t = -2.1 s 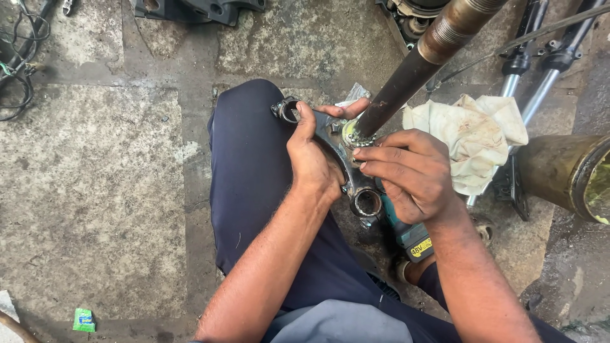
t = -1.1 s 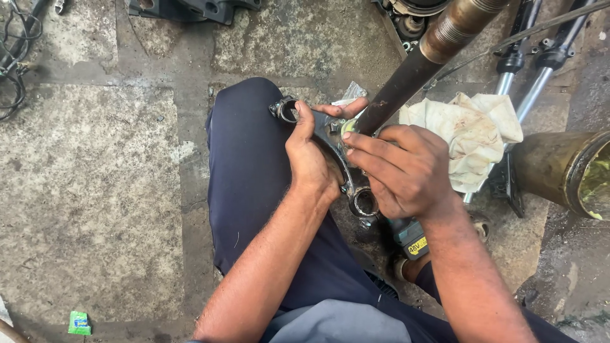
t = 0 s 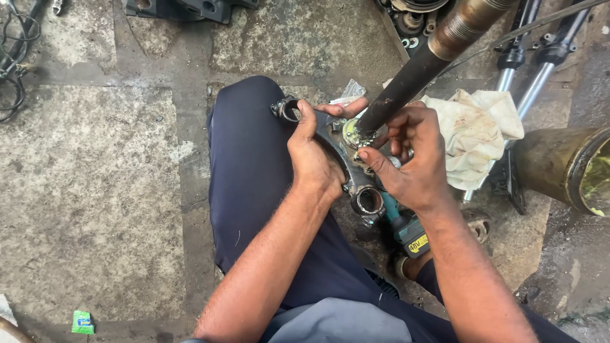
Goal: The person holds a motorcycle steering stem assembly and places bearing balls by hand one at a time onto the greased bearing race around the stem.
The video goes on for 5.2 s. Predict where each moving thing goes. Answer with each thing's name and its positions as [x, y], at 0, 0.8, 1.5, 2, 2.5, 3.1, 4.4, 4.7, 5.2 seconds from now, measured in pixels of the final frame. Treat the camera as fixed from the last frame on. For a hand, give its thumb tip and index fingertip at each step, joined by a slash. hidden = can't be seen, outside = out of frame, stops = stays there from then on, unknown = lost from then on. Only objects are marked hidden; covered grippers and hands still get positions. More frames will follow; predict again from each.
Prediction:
left hand: [295, 102]/[334, 113] [295, 103]/[334, 114] [298, 108]/[331, 115] [296, 109]/[329, 114] [292, 108]/[327, 113] [266, 92]/[311, 99] [273, 79]/[315, 91] [298, 77]/[343, 90] [305, 77]/[371, 80]
right hand: [359, 153]/[394, 117] [371, 152]/[397, 110] [343, 180]/[348, 126] [352, 192]/[347, 135] [361, 195]/[346, 138] [408, 128]/[410, 119] [377, 102]/[378, 97] [387, 128]/[388, 114] [386, 137]/[390, 125]

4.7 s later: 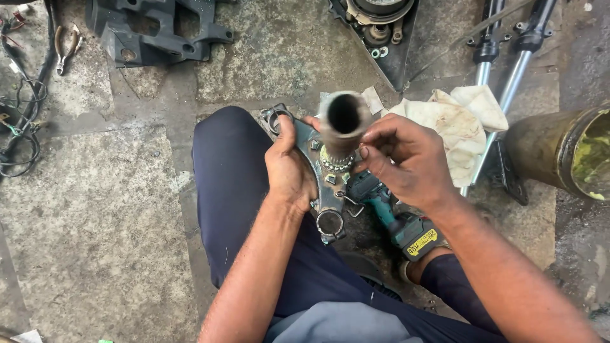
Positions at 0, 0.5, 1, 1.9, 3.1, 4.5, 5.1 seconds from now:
left hand: [278, 113]/[321, 120] [283, 114]/[346, 107] [280, 117]/[335, 99] [232, 130]/[270, 104] [264, 130]/[303, 141] [245, 133]/[287, 139] [242, 133]/[283, 138]
right hand: [365, 152]/[364, 139] [364, 161]/[365, 150] [373, 156]/[372, 140] [342, 129]/[343, 116] [345, 159]/[344, 147] [359, 119]/[359, 110] [344, 127]/[345, 121]

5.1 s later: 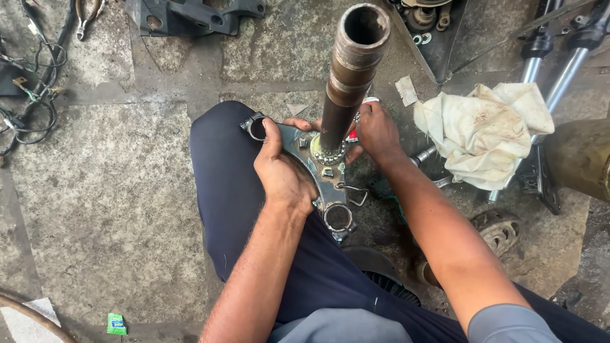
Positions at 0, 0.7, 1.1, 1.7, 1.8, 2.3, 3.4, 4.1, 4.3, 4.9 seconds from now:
left hand: [260, 120]/[302, 128] [263, 120]/[305, 127] [264, 122]/[307, 128] [270, 121]/[310, 130] [271, 121]/[310, 131] [318, 140]/[353, 165] [366, 203]/[391, 233] [362, 197]/[389, 231] [360, 199]/[389, 231] [353, 196]/[384, 226]
right hand: [363, 118]/[365, 112] [362, 123]/[363, 113] [359, 126]/[362, 111] [328, 132]/[327, 127] [332, 131]/[333, 126] [407, 182]/[406, 173] [414, 276]/[412, 260] [428, 279]/[411, 262] [428, 273]/[411, 260] [423, 273]/[405, 260]

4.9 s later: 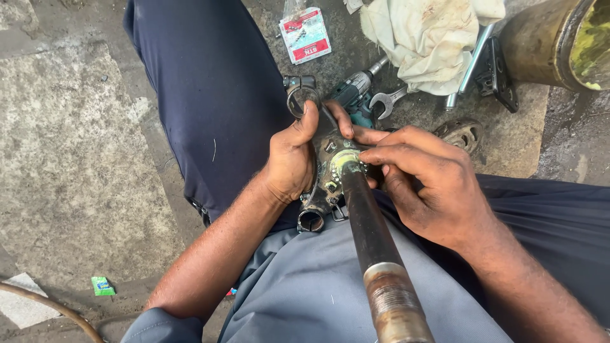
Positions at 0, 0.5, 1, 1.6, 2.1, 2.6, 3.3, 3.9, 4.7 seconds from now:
left hand: [302, 98]/[342, 129] [297, 95]/[339, 126] [297, 94]/[338, 126] [299, 94]/[340, 125] [299, 93]/[340, 126] [296, 92]/[337, 123] [269, 107]/[311, 126] [267, 106]/[307, 125] [277, 102]/[316, 123]
right hand: [385, 169]/[364, 157] [381, 164]/[360, 152] [382, 162]/[359, 149] [368, 162]/[368, 147] [376, 156]/[366, 145] [378, 149]/[365, 140] [303, 27]/[298, 18] [301, 32]/[298, 32] [358, 27]/[358, 25]

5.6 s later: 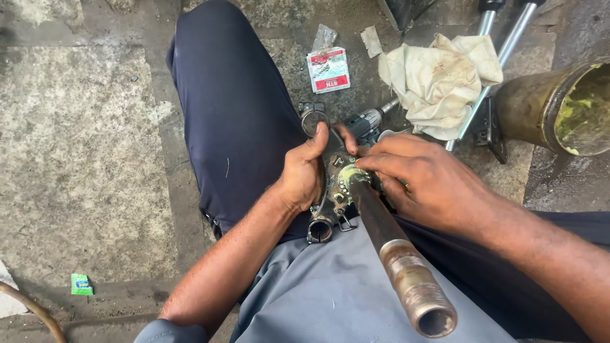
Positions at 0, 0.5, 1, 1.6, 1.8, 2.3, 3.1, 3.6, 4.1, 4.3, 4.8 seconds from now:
left hand: [316, 119]/[348, 145] [317, 119]/[350, 146] [311, 121]/[343, 146] [309, 121]/[343, 146] [309, 121]/[343, 147] [309, 121]/[344, 147] [302, 123]/[332, 147] [290, 122]/[321, 143] [293, 122]/[323, 146] stops
right hand: [385, 185]/[361, 164] [388, 188]/[359, 167] [384, 182]/[356, 166] [382, 168]/[363, 152] [382, 165]/[362, 150] [381, 168]/[358, 153] [342, 71]/[336, 64] [312, 60]/[303, 52] [310, 60]/[299, 47] [311, 62]/[298, 45] [326, 58]/[321, 54]

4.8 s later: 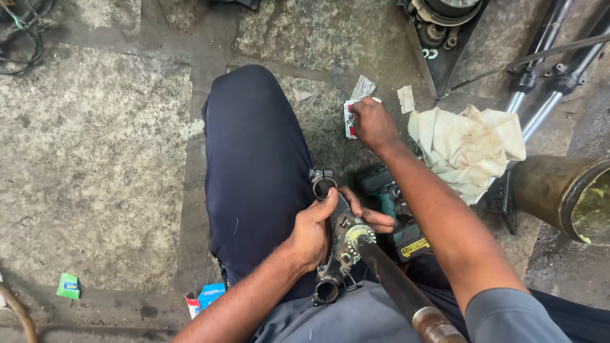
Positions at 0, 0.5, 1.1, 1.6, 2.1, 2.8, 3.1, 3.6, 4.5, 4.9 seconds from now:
left hand: [331, 185]/[353, 211] [335, 185]/[358, 211] [352, 182]/[372, 207] [382, 207]/[397, 233] [401, 220]/[414, 247] [398, 214]/[415, 243] [396, 211]/[414, 241] [388, 209]/[409, 236] [343, 198]/[369, 224] [336, 189]/[359, 214]
right hand: [356, 116]/[352, 111] [355, 130]/[349, 127] [371, 138]/[371, 130] [424, 269]/[417, 257] [425, 289]/[422, 274] [440, 276]/[424, 252] [452, 271]/[416, 259] [444, 267]/[419, 249] [400, 139]/[396, 129] [366, 120]/[364, 113]

